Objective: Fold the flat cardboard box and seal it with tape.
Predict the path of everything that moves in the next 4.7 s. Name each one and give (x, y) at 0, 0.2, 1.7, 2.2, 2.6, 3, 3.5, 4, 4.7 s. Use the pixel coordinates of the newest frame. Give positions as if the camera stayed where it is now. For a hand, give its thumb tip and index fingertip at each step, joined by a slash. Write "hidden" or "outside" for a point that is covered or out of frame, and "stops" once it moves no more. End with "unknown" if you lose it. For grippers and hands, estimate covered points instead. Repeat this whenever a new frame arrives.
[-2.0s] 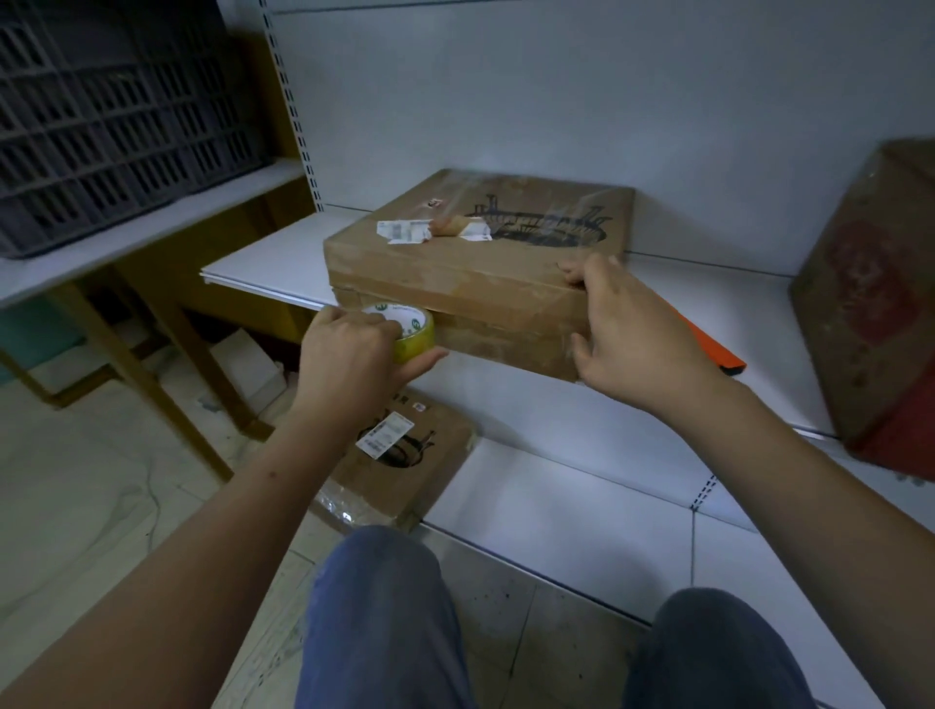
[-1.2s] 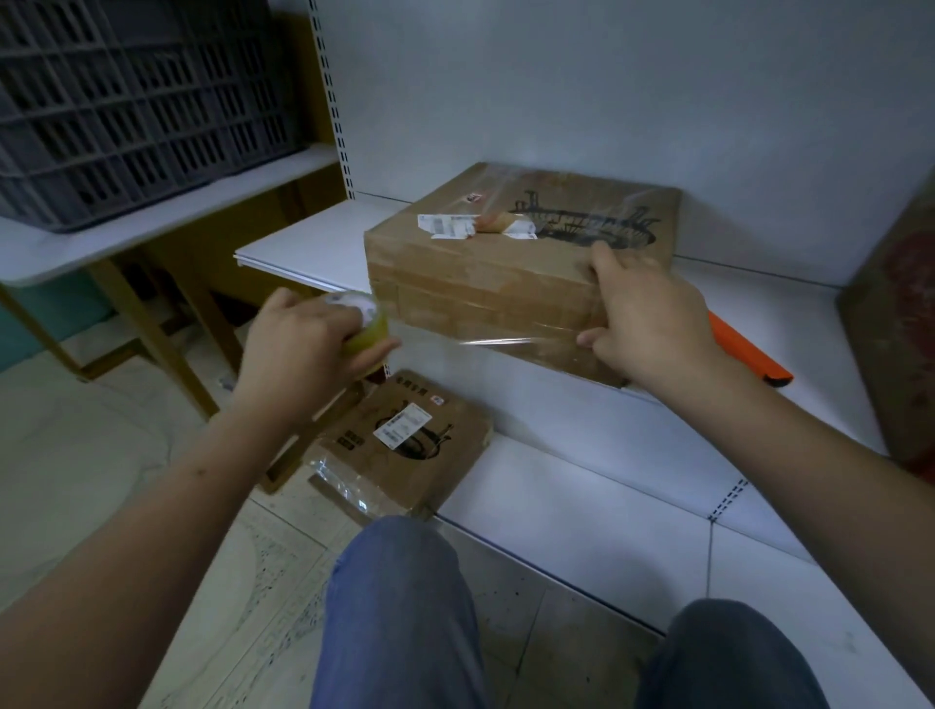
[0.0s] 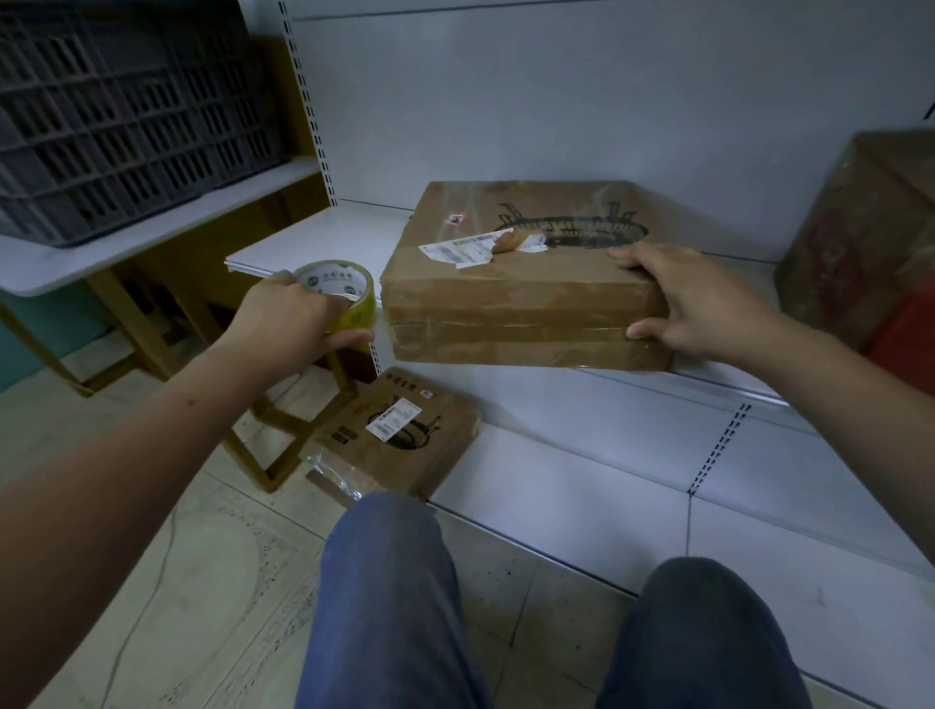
brown cardboard box with grill print and torn label: (526, 270) (530, 270) (553, 255) (544, 254) stops
yellow roll of clear tape: (335, 297) (345, 292) (512, 350) (526, 344) (541, 340) (512, 333) (542, 342) (528, 340) (512, 364)
orange utility knife: hidden hidden hidden (693, 295) (669, 206) (617, 237) (724, 317) (678, 406) (737, 333)
left hand: (377, 334)/(339, 312) (390, 329)/(363, 288) (575, 374)/(540, 361) (604, 369)/(566, 347) (601, 362)/(576, 343) (563, 338)/(551, 319) (575, 336)/(567, 343) (558, 333)/(549, 338) (544, 353)/(541, 357)
right hand: (621, 340)/(611, 258) (628, 338)/(618, 256) (606, 237)/(586, 241) (708, 324)/(702, 310) (653, 222)/(673, 209) (620, 249)/(622, 220) (687, 321)/(690, 333) (657, 420)/(666, 423) (600, 311)/(612, 257)

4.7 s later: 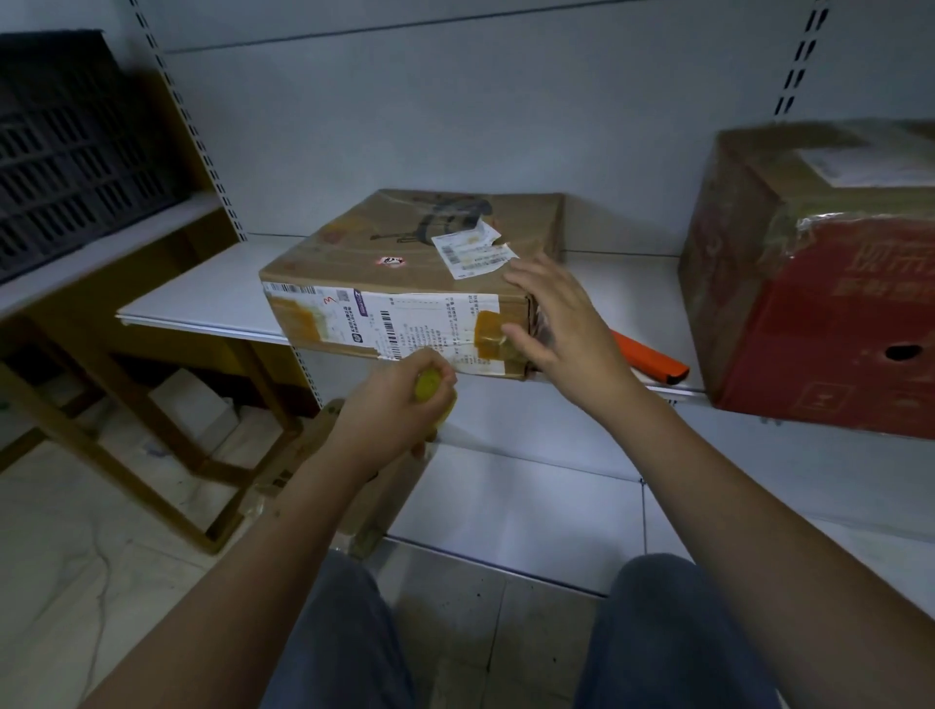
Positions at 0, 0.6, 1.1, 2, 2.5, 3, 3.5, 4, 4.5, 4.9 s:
brown cardboard box with grill print and torn label: (413, 275) (413, 275) (413, 275) (413, 275) (393, 272) (313, 272) (344, 275) (372, 284) (346, 274) (346, 274)
yellow roll of clear tape: (428, 389) (515, 467) (607, 462) (587, 432) stops
left hand: (454, 376)/(452, 380) (518, 415)/(531, 422) (607, 407)/(598, 402) (567, 364)/(531, 389) (482, 335)/(426, 290) (298, 354)/(260, 316) (220, 319)/(218, 321) (289, 251)/(277, 256) (434, 321)/(368, 282) (442, 371)/(385, 330)
right hand: (504, 325)/(508, 271) (537, 413)/(535, 380) (608, 376)/(607, 379) (626, 346)/(621, 329) (522, 344)/(498, 302) (481, 276)/(513, 225) (456, 294)/(477, 246) (450, 353)/(458, 289) (477, 337)/(452, 310) (628, 355)/(596, 339)

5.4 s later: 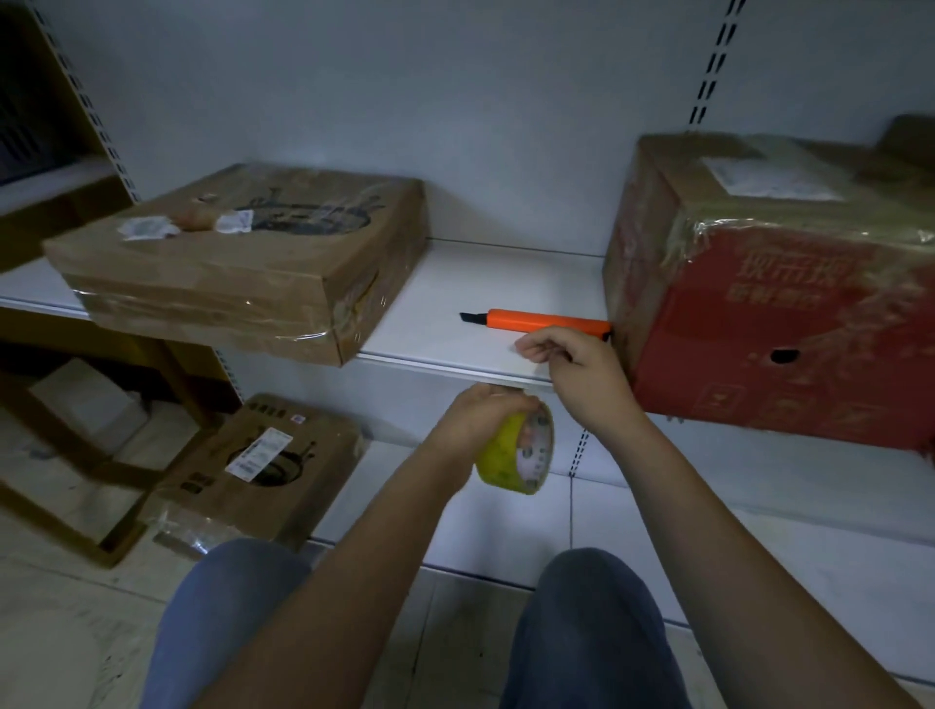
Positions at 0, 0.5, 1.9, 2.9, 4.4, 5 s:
yellow roll of clear tape: (516, 446) (513, 429) (296, 383) (328, 419) (312, 409) (312, 409)
left hand: (537, 397)/(530, 399) (507, 384)/(513, 394) (340, 364)/(248, 321) (347, 396)/(292, 371) (314, 348)/(296, 258) (315, 378)/(292, 263)
right hand: (558, 362)/(519, 349) (558, 343)/(529, 331) (310, 291)/(322, 293) (315, 255)/(346, 239) (305, 333)/(329, 252) (319, 378)/(331, 254)

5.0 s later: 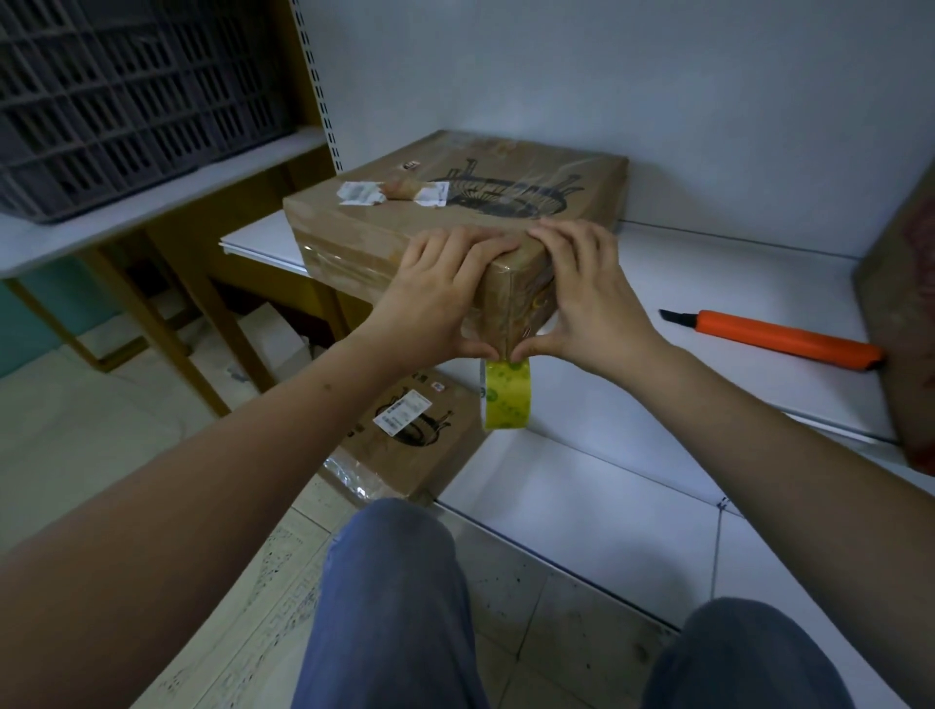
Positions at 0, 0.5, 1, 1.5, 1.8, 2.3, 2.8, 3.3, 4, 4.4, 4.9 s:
brown cardboard box with grill print and torn label: (459, 231) (451, 229) (444, 232) (505, 100) (469, 137) (462, 120) (464, 107) (485, 92) (469, 32) (461, 80) (446, 98)
yellow roll of clear tape: (505, 392) (505, 392) (506, 392) (675, 54) outside outside outside outside outside (487, 7) (559, 61)
orange utility knife: (774, 338) (774, 338) (774, 338) (774, 338) (774, 338) (774, 338) (774, 338) (752, 327) outside outside outside
left hand: (503, 359)/(500, 237) (500, 361)/(512, 231) (523, 355)/(506, 234) outside outside outside outside outside outside outside outside/(485, 18)
right hand: (506, 361)/(537, 230) (508, 348)/(536, 222) (510, 357)/(552, 309) (637, 154)/(764, 32) (574, 34)/outside (547, 66)/(579, 15) (528, 57)/(569, 1) (768, 324)/(770, 279) outside outside outside

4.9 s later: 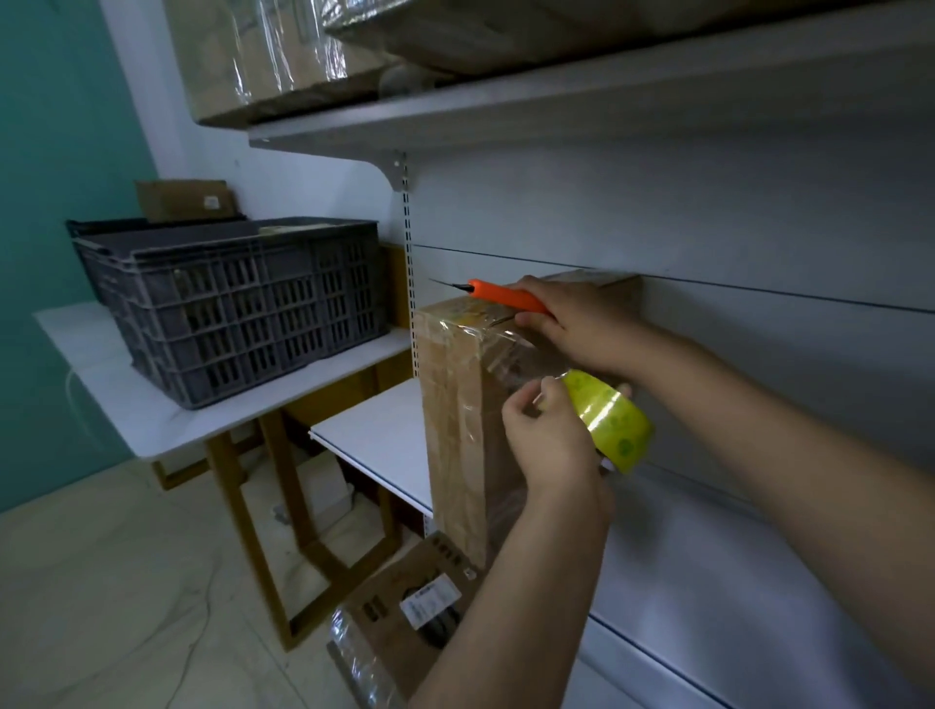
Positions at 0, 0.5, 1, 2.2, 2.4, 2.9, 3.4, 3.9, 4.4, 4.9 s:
yellow roll of clear tape: (602, 421) (571, 408) (586, 423) outside outside outside outside stops
orange utility knife: (505, 297) (546, 334) (657, 315) (748, 608) stops
left hand: (559, 367)/(549, 375) (530, 367)/(538, 359) (557, 379)/(569, 375) (680, 705)/(604, 616) (685, 698)/(610, 609) (670, 664)/(622, 592) (552, 536)/(551, 552) (474, 310)/(492, 305) (492, 318)/(490, 306) (497, 336)/(507, 303)
right hand: (512, 311)/(509, 295) (570, 342)/(547, 305) (666, 318)/(675, 316) (659, 654)/(651, 652) (664, 652)/(654, 650) (683, 630)/(696, 590) (676, 575)/(669, 559) (529, 315)/(529, 284) (523, 323)/(516, 303) (531, 315)/(519, 301)

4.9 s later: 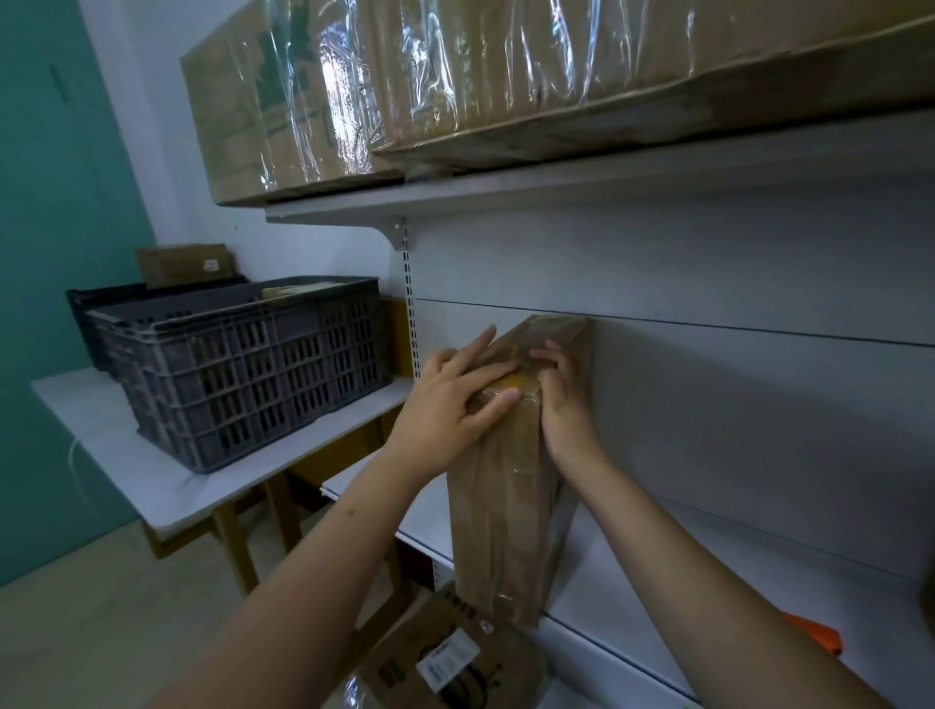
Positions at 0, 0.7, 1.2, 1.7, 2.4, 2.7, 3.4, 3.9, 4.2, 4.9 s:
brown cardboard box with grill print and torn label: (519, 468) (478, 472) (564, 455) (577, 486) (567, 476) stops
yellow roll of clear tape: outside outside outside outside outside outside outside (658, 675) (593, 534) (436, 385)
left hand: (517, 389)/(520, 357) (424, 382)/(403, 382) (466, 515)/(494, 550) (558, 402)/(548, 363) (652, 698)/outside outside (674, 680)/(674, 700) (682, 617)/(686, 625) (648, 497)/(620, 413) (479, 385)/(479, 353)
right hand: (543, 367)/(529, 353) (552, 509)/(594, 507) (635, 416)/(641, 357) (620, 422)/(599, 377) (757, 687)/(733, 664) (762, 692)/(734, 667) (770, 702)/(734, 665) (689, 592)/(688, 598) (655, 443)/(647, 453) (653, 360)/(649, 377)

